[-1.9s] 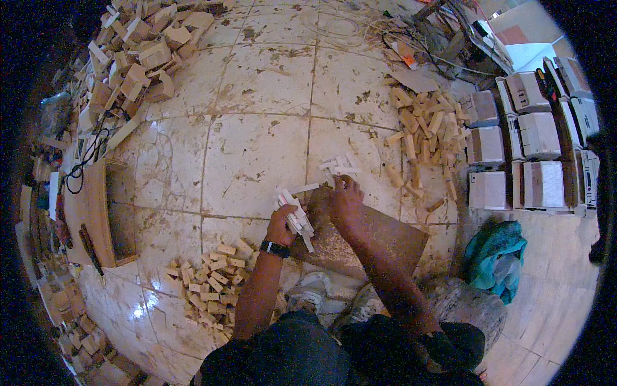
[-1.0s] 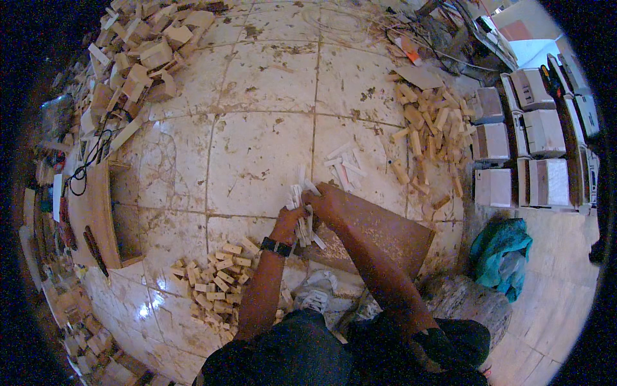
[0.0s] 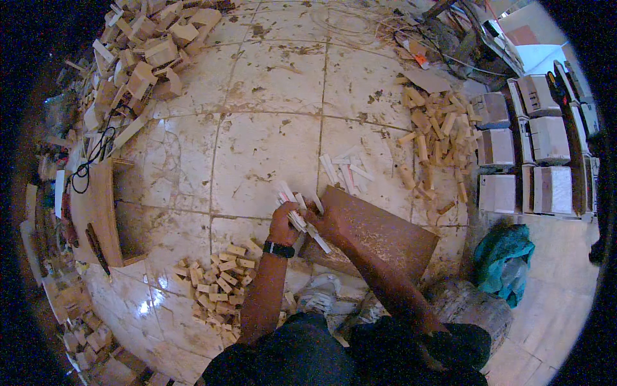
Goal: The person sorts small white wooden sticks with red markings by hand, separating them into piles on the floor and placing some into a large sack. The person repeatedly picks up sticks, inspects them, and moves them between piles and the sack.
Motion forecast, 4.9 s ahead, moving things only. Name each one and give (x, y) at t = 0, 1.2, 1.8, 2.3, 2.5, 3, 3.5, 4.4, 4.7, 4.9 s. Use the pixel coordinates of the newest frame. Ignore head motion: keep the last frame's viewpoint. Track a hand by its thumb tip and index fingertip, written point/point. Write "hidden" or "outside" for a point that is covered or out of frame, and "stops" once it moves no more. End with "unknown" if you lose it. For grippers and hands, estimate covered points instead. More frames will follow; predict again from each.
bundle of white wooden sticks: (295, 212) (309, 222) (310, 225) (309, 221) (305, 217) (304, 218) (308, 219) (300, 220) (303, 218) (305, 217)
left hand: (291, 203)/(295, 201) (314, 221)/(314, 214) (315, 218)/(316, 217) (306, 210)/(312, 208) (296, 204)/(303, 197) (297, 207)/(303, 204) (303, 206)/(309, 204) (296, 207)/(299, 202) (297, 206)/(300, 199) (299, 205)/(302, 197)
right hand: (307, 214)/(313, 201) (338, 175)/(347, 165) (331, 175)/(337, 175) (358, 163)/(363, 159) (322, 219)/(326, 218) (321, 214)/(323, 211) (331, 211)/(333, 210) (317, 219)/(319, 211) (332, 206)/(336, 201) (348, 178)/(359, 166)

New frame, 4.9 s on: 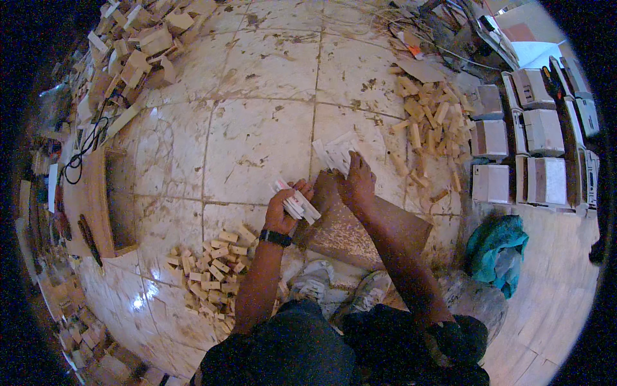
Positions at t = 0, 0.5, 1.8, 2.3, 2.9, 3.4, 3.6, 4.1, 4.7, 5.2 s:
left hand: (291, 191)/(295, 184) (288, 189)/(297, 181) (302, 189)/(307, 184) (302, 187)/(309, 189) (298, 183)/(307, 181) (300, 187)/(307, 183) (303, 186)/(307, 182) (300, 186)/(307, 183) (297, 185)/(302, 183) (292, 184)/(298, 179)
right hand: (341, 163)/(352, 151) (311, 205)/(311, 205) (342, 173)/(349, 163) (318, 195)/(317, 196) (348, 163)/(356, 151) (329, 181)/(333, 185) (340, 166)/(346, 166) (311, 198)/(313, 190) (348, 160)/(355, 157) (306, 206)/(302, 192)

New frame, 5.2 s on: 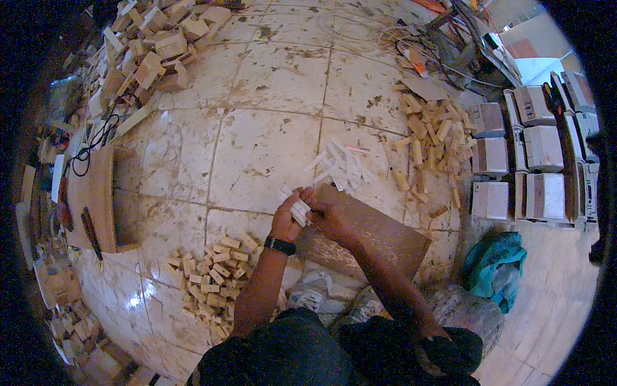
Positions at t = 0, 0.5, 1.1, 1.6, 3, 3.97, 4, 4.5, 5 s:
left hand: (295, 195)/(301, 190) (294, 195)/(301, 192) (307, 198)/(313, 198) (306, 200)/(313, 198) (301, 196)/(312, 188) (305, 198)/(305, 196) (305, 196)/(305, 195) (295, 192)/(303, 188) (305, 196)/(310, 189)
right hand: (308, 217)/(305, 203) (319, 203)/(322, 194) (323, 201)/(325, 195) (314, 214)/(316, 200) (328, 190)/(335, 184) (322, 200)/(321, 195) (324, 198)/(324, 195) (338, 188)/(340, 196) (331, 185)/(338, 178)

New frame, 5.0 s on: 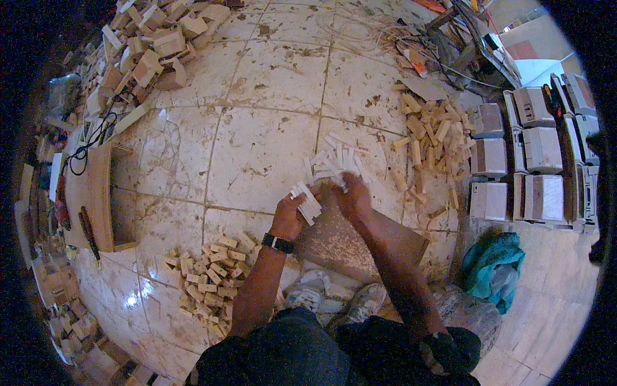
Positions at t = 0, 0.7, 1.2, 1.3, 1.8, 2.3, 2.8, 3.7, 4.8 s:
bundle of white wooden sticks: (307, 204) (304, 205) (307, 202) (304, 204) (304, 206) (328, 219) (331, 230) (325, 242) (398, 194)
left hand: (303, 196)/(308, 189) (305, 194)/(309, 188) (309, 198)/(310, 188) (305, 196)/(308, 186) (304, 186)/(304, 180) (339, 207)/(344, 199) (344, 227)/(346, 215) (343, 235)/(343, 229) (406, 203)/(408, 197)
right hand: (329, 185)/(337, 178) (326, 191)/(331, 191) (311, 201)/(310, 191) (320, 201)/(324, 194) (317, 202)/(322, 189) (506, 271)/(509, 273) (435, 319)/(441, 315) (440, 308)/(446, 298) (388, 224)/(394, 213)

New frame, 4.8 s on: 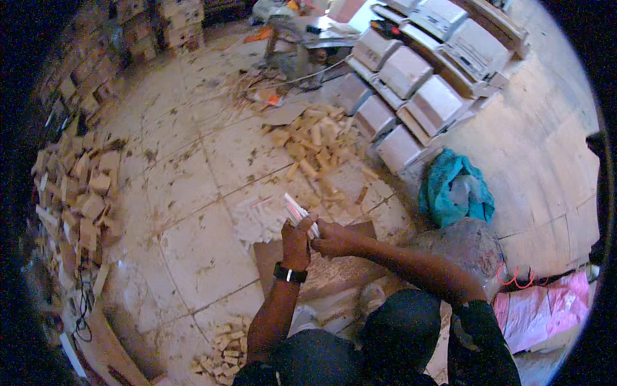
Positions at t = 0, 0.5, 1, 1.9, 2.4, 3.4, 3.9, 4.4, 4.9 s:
bundle of white wooden sticks: (301, 215) (261, 243) (241, 256) (248, 260) (252, 264) (246, 259) (246, 261) stops
left hand: (309, 217)/(312, 211) (265, 235)/(268, 234) (241, 247)/(242, 247) (249, 248)/(247, 248) (243, 254)/(247, 252) (239, 250)/(244, 247) (242, 251)/(244, 249) (234, 252)/(239, 249) (238, 254)/(242, 253)
right hand: (308, 242)/(311, 230) (275, 242)/(291, 244) (262, 226)/(271, 222) (261, 241)/(263, 239) (261, 212)/(261, 207) (258, 256)/(264, 251) (254, 237)/(259, 223) (262, 252)/(269, 247) (261, 236)/(265, 229)

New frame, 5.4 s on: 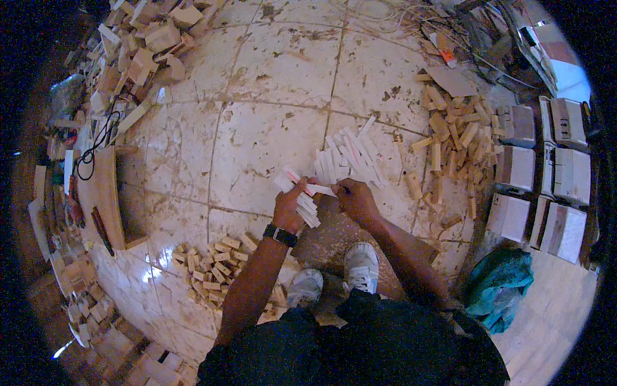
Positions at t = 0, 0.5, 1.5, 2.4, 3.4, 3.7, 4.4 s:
bundle of white wooden sticks: (301, 199) (307, 199) (310, 201) (311, 202) (312, 202) (313, 203) (321, 198)
left hand: (301, 179)/(312, 181) (314, 186)/(317, 188) (312, 185)/(318, 179) (312, 183)/(321, 179) (306, 181)/(319, 178) (306, 181)/(316, 181) (308, 171)/(325, 171)
right hand: (332, 189)/(337, 191) (354, 175)/(360, 167) (316, 196)/(321, 190) (322, 196)/(328, 187) (325, 195)/(328, 194) (328, 193)/(329, 195) (336, 192)/(338, 191)

